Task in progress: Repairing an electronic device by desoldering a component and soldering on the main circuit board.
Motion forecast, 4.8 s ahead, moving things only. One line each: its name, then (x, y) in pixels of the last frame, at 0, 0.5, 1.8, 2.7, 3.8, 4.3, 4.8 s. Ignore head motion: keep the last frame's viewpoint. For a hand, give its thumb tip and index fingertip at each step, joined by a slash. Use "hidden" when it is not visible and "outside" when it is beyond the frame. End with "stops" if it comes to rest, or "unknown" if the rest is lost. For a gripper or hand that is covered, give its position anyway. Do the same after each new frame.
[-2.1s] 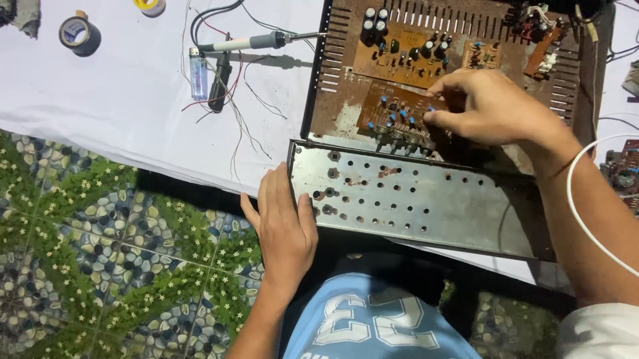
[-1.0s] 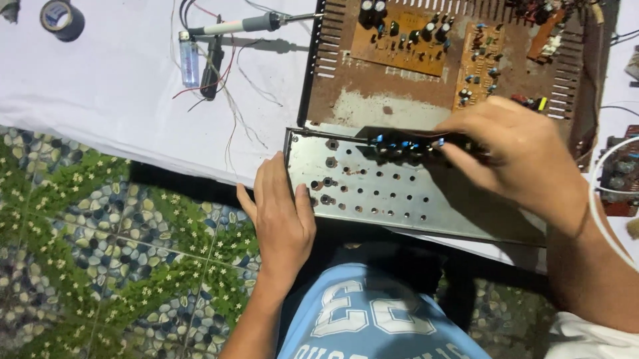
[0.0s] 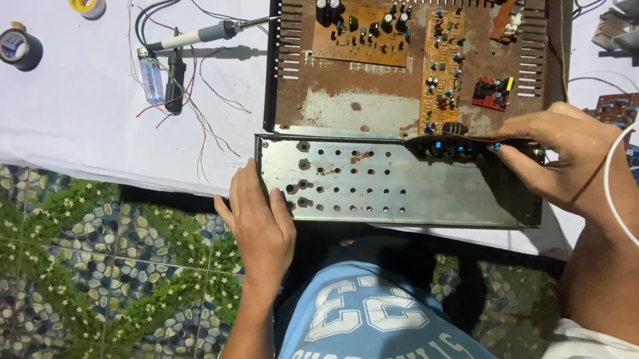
right hand: (501, 147)/(496, 135) (502, 149)/(497, 135) (491, 152)/(486, 133) (556, 145)/(554, 128) (611, 49)/(590, 44) (575, 35)/(566, 24) (507, 92)/(514, 69)

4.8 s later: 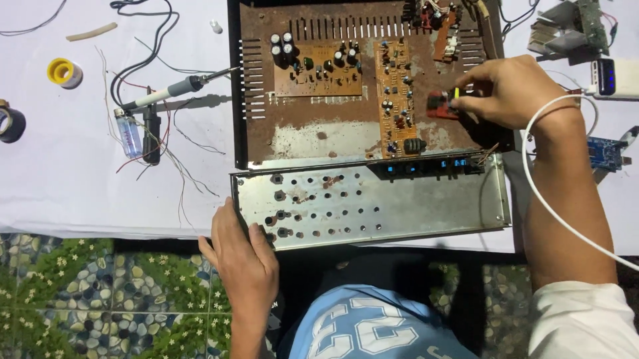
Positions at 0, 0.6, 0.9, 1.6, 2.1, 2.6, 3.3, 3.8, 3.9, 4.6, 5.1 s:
small red circuit board with yellow capacitor: (443, 105) (447, 76) (440, 93) (443, 97) stops
red and brown jack boards joined by white wires: (437, 23) (437, 23) (437, 23) (437, 23) (437, 23) (437, 23) (437, 23) (437, 23) (437, 23) (409, 4) (425, 20)
left hand: (252, 227)/(230, 201) (253, 227)/(231, 200) (251, 228)/(231, 201) (252, 228)/(231, 201) (251, 227)/(231, 201) (251, 227)/(231, 200) (253, 227)/(230, 202) (201, 269)/(200, 245) (190, 281)/(195, 259) (250, 258)/(236, 252) (262, 255)/(239, 249)
right hand: (456, 106)/(460, 85) (458, 81)/(456, 80) (446, 99)/(461, 89) (438, 101)/(465, 111) (450, 96)/(463, 105) (432, 93)/(435, 81) (445, 76)/(443, 73) (350, 73)/(355, 28) (339, 78)/(339, 30) (394, 28)/outside (435, 5)/outside

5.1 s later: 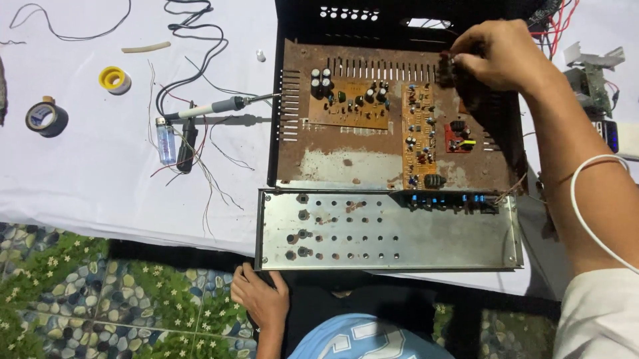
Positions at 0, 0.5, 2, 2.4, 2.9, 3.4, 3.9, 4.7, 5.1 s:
red and brown jack boards joined by white wires: (454, 70) (454, 71) (363, 163) (372, 163) (391, 150) (378, 155) (330, 201) (302, 220) (325, 213)
right hand: (459, 57)/(452, 52) (455, 83)/(452, 55) (370, 172)/(363, 132) (387, 179)/(375, 133) (401, 174)/(392, 121) (393, 175)/(373, 125) (346, 218)/(336, 190) (324, 230)/(302, 204) (344, 226)/(329, 193)

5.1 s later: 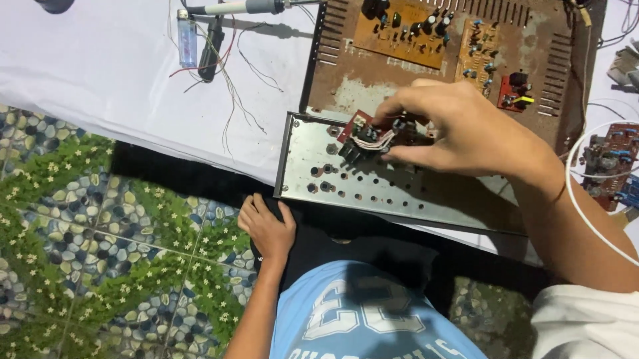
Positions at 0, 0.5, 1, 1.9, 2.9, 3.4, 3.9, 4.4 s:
red and brown jack boards joined by white wires: (373, 140) (414, 160) (435, 163) (451, 180) (488, 167) (559, 166) (605, 201) (615, 193)
right hand: (387, 160)/(379, 120) (426, 185)/(427, 141) (447, 185)/(449, 142) (463, 193)/(453, 166) (491, 183)/(491, 153) (559, 183)/(577, 148) (599, 217)/(631, 203) (601, 204)/outside

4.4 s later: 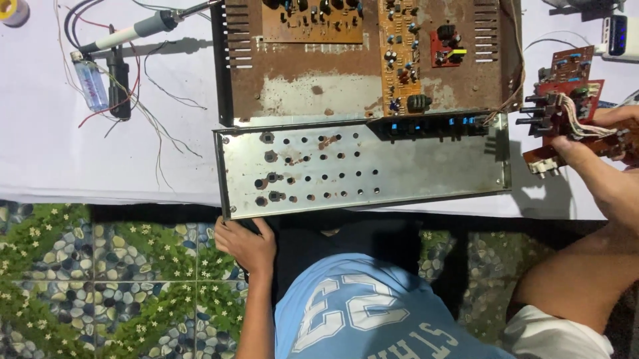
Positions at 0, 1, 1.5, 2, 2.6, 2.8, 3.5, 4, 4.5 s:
red and brown jack boards joined by white wires: (573, 124) (446, 105) (288, 130) (257, 133) (260, 131) (279, 122) (293, 105) stops
right hand: (561, 138)/(598, 120) (455, 127)/(473, 95) (305, 136)/(267, 75) (276, 136)/(251, 116) (279, 142)/(260, 112) (295, 133)/(283, 110) (293, 100)/(293, 81) (295, 99)/(289, 87) (293, 100)/(289, 86)

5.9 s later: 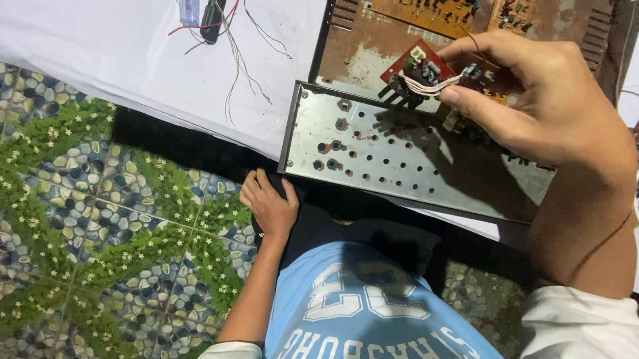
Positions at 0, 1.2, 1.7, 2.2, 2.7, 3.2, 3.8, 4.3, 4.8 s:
red and brown jack boards joined by white wires: (435, 84) (446, 125) (438, 110) (426, 105) (427, 93) outside (591, 17) (582, 5) outside
left hand: (282, 181)/(262, 170) (282, 180)/(264, 170) (283, 181)/(264, 170) (282, 180)/(263, 170) (282, 181)/(263, 169) (285, 181)/(264, 170) (295, 183)/(264, 171) (303, 178)/(268, 170) (265, 171)/(249, 161)
right hand: (447, 95)/(444, 60) (468, 121)/(452, 103) (464, 95)/(444, 90) (452, 91)/(436, 91) (454, 92)/(449, 72) outside outside outside outside

